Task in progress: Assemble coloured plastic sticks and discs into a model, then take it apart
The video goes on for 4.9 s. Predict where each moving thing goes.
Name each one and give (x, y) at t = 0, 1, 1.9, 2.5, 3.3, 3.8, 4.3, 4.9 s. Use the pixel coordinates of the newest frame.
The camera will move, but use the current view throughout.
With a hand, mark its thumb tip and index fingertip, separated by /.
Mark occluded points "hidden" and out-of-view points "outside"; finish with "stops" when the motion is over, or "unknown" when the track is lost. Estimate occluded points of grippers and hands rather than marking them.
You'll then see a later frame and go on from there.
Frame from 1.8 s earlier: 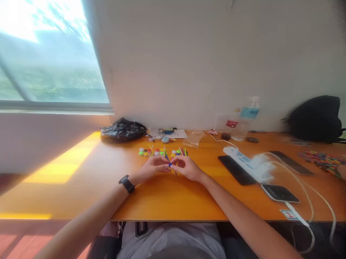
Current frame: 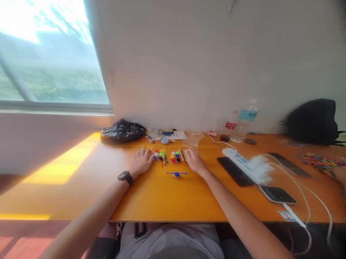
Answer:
clear plastic bag: hidden (161, 138) (180, 138) (181, 150) (203, 149) (206, 137) (194, 138) (196, 139)
left hand: (154, 155)/(152, 150) (167, 137)/(168, 138) (176, 138)/(171, 131) (175, 148)/(176, 147) (186, 174)/(185, 175) (185, 174)/(185, 175) (183, 176)/(177, 176) (186, 162)/(186, 155)
right hand: (187, 151)/(185, 156) (186, 150)/(183, 156) (180, 145)/(182, 136) (191, 144)/(189, 142) (209, 136)/(208, 140) (215, 123)/(214, 127) (196, 126)/(194, 126) (191, 158)/(190, 157)

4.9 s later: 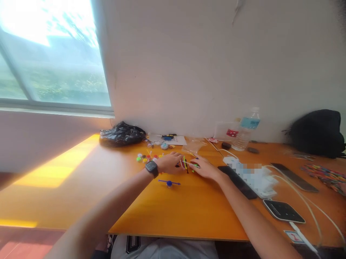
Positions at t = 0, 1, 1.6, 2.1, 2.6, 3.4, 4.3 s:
green arrow stick: (198, 168) (198, 168) (198, 168) (199, 167) (200, 167) (199, 156) (201, 171)
green disc: (197, 167) (197, 167) (197, 167) (199, 167) (201, 168) (197, 156) (186, 166)
left hand: (185, 170)/(185, 162) (185, 166)/(184, 158) (195, 160)/(193, 157) (187, 163)/(187, 161) (187, 160)/(188, 157) (199, 163)/(196, 155) (185, 170)/(187, 167)
right hand: (190, 165)/(189, 164) (193, 157)/(192, 159) (190, 156)/(191, 156) (195, 162)/(191, 158) (202, 167)/(200, 166) (196, 156)/(198, 156) (201, 162)/(201, 163)

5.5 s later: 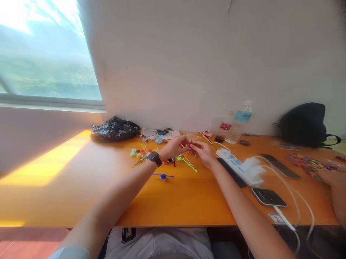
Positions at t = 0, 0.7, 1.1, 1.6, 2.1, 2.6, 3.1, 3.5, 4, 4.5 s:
red arrow stick: (191, 145) (187, 151) (188, 159) (196, 162) (196, 162) (196, 162) hidden hidden hidden hidden
red disc: (190, 146) (183, 150) (182, 165) (180, 163) stops
yellow arrow stick: hidden hidden hidden (189, 151) (185, 153) (189, 145) (191, 152) (197, 162) stops
blue arrow stick: hidden hidden hidden hidden hidden hidden (196, 156) (195, 152) (194, 147) (199, 148)
left hand: (190, 149)/(189, 147) (184, 158)/(182, 155) (182, 170)/(185, 167) (179, 165)/(183, 165) (182, 151)/(183, 152) (190, 150)/(190, 147) (186, 154)/(187, 151) (187, 155)/(189, 152) (194, 149)/(195, 146) (188, 158)/(191, 158)
right hand: (189, 145)/(188, 145) (185, 151)/(185, 151) (185, 161)/(188, 159) (193, 151)/(193, 152) (191, 153)/(189, 155) (189, 147)/(190, 146) (198, 151)/(198, 156) (197, 155)/(196, 156) (194, 147)/(193, 145) (201, 149)/(197, 148)

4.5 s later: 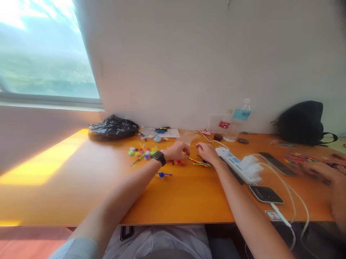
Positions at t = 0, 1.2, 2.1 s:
blue arrow stick: (198, 146) hidden (195, 153)
black arrow stick: hidden (198, 144) (196, 158)
left hand: (187, 156)/(189, 157) (198, 152)/(199, 146) (187, 164)/(188, 161)
right hand: (199, 147)/(195, 147) (198, 147)/(198, 146) (194, 167)/(191, 150)

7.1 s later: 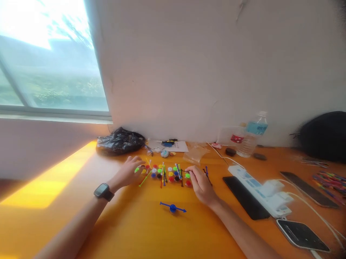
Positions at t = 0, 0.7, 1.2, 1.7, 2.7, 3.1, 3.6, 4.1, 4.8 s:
black arrow stick: (186, 171) (178, 179) (188, 165) (187, 166) (169, 173) (169, 172) (170, 174) (168, 171) (167, 193)
left hand: (143, 166)/(146, 165) (143, 165)/(142, 164) (148, 169)/(149, 167) (149, 171)/(152, 168) (172, 177)/(172, 170) (171, 175)/(171, 171) (169, 175)/(171, 171) (167, 172)/(170, 170) (169, 187)/(167, 188)
right hand: (191, 172)/(186, 173) (185, 184)/(180, 179) (192, 172)/(189, 166) (194, 170)/(190, 168) (175, 172)/(172, 174) (175, 173)/(172, 173) (176, 172)/(172, 174) (179, 167)/(173, 164) (195, 158)/(188, 175)

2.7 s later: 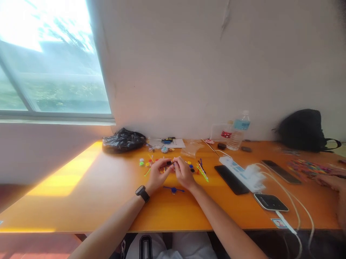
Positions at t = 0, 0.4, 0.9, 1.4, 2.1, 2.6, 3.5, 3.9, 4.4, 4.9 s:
blue arrow stick with blue disc: (174, 190) (174, 190) (174, 190) (174, 190) (174, 190) (174, 190) (174, 190) (173, 197) (170, 180) (172, 181)
black arrow stick: (170, 163) (170, 163) (171, 164) (169, 162) (169, 179) (168, 168) (177, 165) (178, 164) (175, 182) (178, 183)
left hand: (173, 166)/(172, 161) (171, 165)/(172, 162) (170, 165)/(171, 162) (169, 162)/(170, 162) (171, 174)/(169, 176) (168, 168)/(167, 171) (177, 180)/(174, 175) (178, 197)/(169, 194) (172, 173)/(170, 177) (174, 175)/(174, 176)
right hand: (175, 163)/(172, 164) (175, 163)/(172, 164) (175, 162)/(172, 165) (178, 158)/(173, 156) (191, 150)/(186, 165) (182, 154)/(182, 166) (174, 166)/(177, 168) (179, 161)/(181, 161) (175, 178)/(176, 176) (171, 176)/(173, 177)

